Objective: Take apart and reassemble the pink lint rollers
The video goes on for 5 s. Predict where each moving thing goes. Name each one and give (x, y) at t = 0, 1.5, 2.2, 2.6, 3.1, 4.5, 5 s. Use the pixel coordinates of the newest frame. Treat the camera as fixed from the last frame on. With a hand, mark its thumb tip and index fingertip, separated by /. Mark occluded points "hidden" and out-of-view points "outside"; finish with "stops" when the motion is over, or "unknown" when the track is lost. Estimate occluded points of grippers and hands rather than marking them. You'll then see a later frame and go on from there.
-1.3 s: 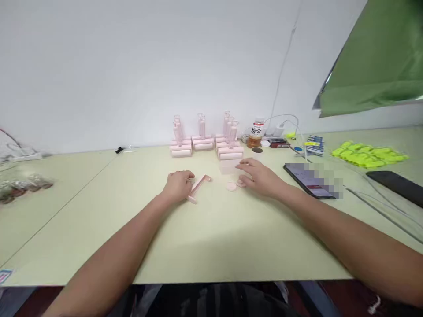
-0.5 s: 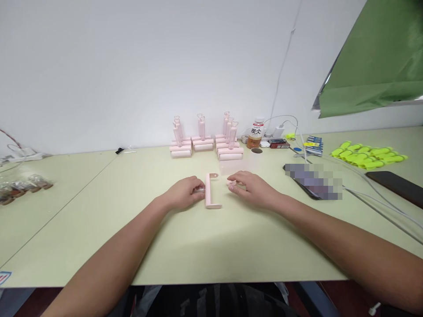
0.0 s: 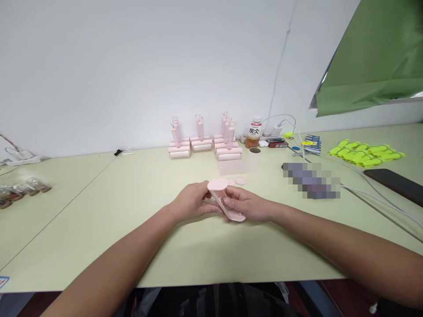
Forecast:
pink roller head frame: (223, 201) (235, 184) (237, 171) (236, 177) stops
clear pink handle tube: (209, 199) (207, 182) hidden hidden hidden (264, 158) (260, 163)
left hand: (223, 212)/(217, 197) (213, 188)/(214, 175) (220, 183)/(220, 181) (221, 185)/(220, 186) (220, 185)/(226, 178) (222, 207)/(208, 208) (219, 202)/(212, 206)
right hand: (221, 200)/(221, 204) (236, 185)/(247, 192) (229, 208)/(226, 197) (225, 232)/(223, 195) (225, 221)/(221, 188) (254, 164)/(258, 168) (255, 172)/(258, 176)

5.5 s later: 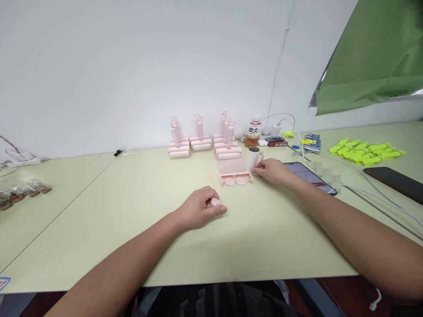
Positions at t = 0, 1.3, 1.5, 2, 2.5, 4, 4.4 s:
pink handle cap with loop: (215, 203) (251, 175) (253, 172) (255, 173) hidden hidden hidden
left hand: (226, 208)/(216, 208) (223, 204)/(225, 194) (223, 204)/(225, 197) (226, 193)/(221, 178) (224, 179)/(225, 175) (216, 149)/(216, 144) (201, 126)/(202, 118)
right hand: (252, 170)/(258, 174) (260, 173)/(266, 177) (260, 173)/(266, 177) (258, 173)/(260, 176) (253, 173)/(257, 177) (249, 181)/(254, 186) (238, 195)/(241, 200)

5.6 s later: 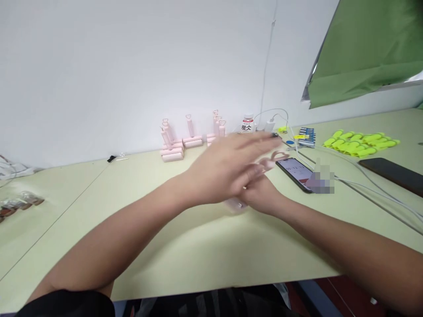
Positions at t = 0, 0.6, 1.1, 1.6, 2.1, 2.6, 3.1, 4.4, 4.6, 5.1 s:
pink roller head frame: hidden (228, 165) (247, 148) (233, 163) (201, 182) (225, 204) (228, 212) (223, 200) (222, 199) (220, 195)
clear pink handle tube: hidden (261, 163) (282, 147) (264, 157) (227, 181) hidden hidden hidden hidden hidden
pink handle cap with loop: (271, 161) (292, 162) (319, 142) (295, 152) (251, 178) hidden hidden hidden hidden hidden
clear roller cover: (235, 205) (206, 167) (195, 169) (196, 171) (194, 172) (190, 174) stops
white lint roll: hidden (220, 165) (237, 149) (225, 165) (192, 182) (213, 208) (216, 212) (209, 201) (208, 200) (206, 196)
left hand: (254, 165)/(272, 152) (211, 167)/(214, 162) (191, 174)/(192, 161) (196, 176)/(194, 162) (205, 187)/(199, 176) (221, 223)/(224, 202) (231, 226)/(227, 207) (222, 216)/(216, 199) (222, 216)/(216, 199) (221, 211)/(219, 192)
right hand: (225, 184)/(224, 181) (238, 163)/(233, 161) (256, 146)/(253, 145) (240, 159)/(237, 159) (215, 207)/(212, 210) (224, 211)/(217, 205) (224, 221)/(220, 213) (220, 213)/(214, 188) (217, 214)/(217, 207) (215, 207)/(220, 209)

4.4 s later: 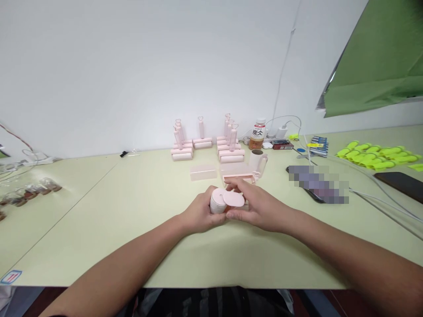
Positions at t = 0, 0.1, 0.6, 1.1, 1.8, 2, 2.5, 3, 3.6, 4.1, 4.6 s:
pink roller head frame: (234, 200) (232, 199) (231, 195) (231, 193) (224, 207) (224, 207) (229, 214) (232, 215) stops
clear pink handle tube: hidden hidden hidden hidden hidden hidden (239, 215) hidden hidden (252, 219) (252, 219)
white lint roll: (217, 201) (216, 200) (214, 196) (211, 199) (207, 203) (207, 201) (203, 192) (202, 192) (216, 196) (226, 185) (228, 183)
right hand: (228, 213)/(223, 189) (226, 214)/(225, 208) (224, 207)/(228, 210) (224, 204)/(232, 209) (220, 202)/(227, 212) (221, 203)/(227, 212) (225, 205)/(244, 215) (228, 208)/(244, 216) (226, 209)/(219, 192) (236, 191)/(233, 181) (237, 188)/(237, 179)

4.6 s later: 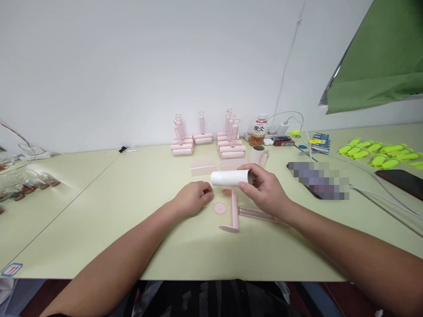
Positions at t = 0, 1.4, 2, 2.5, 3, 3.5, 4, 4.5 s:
pink roller head frame: (234, 210) (234, 210) (234, 210) (234, 210) (226, 197) (220, 203) (204, 173) (211, 180)
clear pink handle tube: (255, 214) (255, 214) (255, 214) (247, 210) (241, 208) (232, 205) (227, 214) (215, 231)
white lint roll: (231, 178) (183, 156) (181, 163) stops
left hand: (212, 195)/(210, 198) (175, 153)/(173, 155) (183, 166)/(178, 153) (194, 172)/(192, 174) (228, 191)/(226, 197) (230, 200)/(229, 199) (205, 176)/(205, 176) (206, 179)/(207, 177)
right hand: (239, 183)/(238, 175) (231, 190)/(227, 176) (238, 201)/(245, 204) (250, 214)/(255, 211) (233, 207)/(235, 202) (229, 217)/(244, 212) (227, 226)/(225, 219) (219, 241)/(219, 231)

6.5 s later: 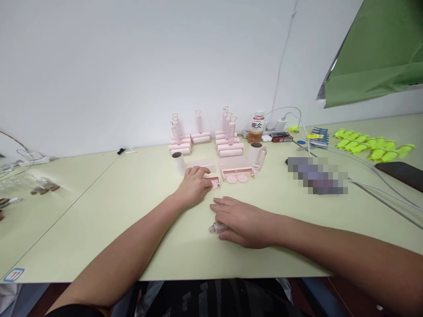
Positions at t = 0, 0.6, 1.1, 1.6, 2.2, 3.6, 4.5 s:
pink roller head frame: (211, 180) (209, 176) (205, 175) stops
clear pink handle tube: (217, 228) (217, 229) (219, 229) (219, 229) (219, 226) (219, 205) (174, 146)
left hand: (210, 185)/(211, 189) (209, 181)/(209, 183) (197, 186)/(197, 178) (195, 186)/(195, 189) (202, 179)/(199, 184) (228, 211)/(217, 207) (175, 155)/(166, 156)
right hand: (220, 237)/(222, 229) (220, 237)/(221, 230) (221, 238)/(223, 232) (222, 238)/(223, 231) (221, 233)/(223, 227) (221, 200)/(236, 214) (223, 199)/(231, 211)

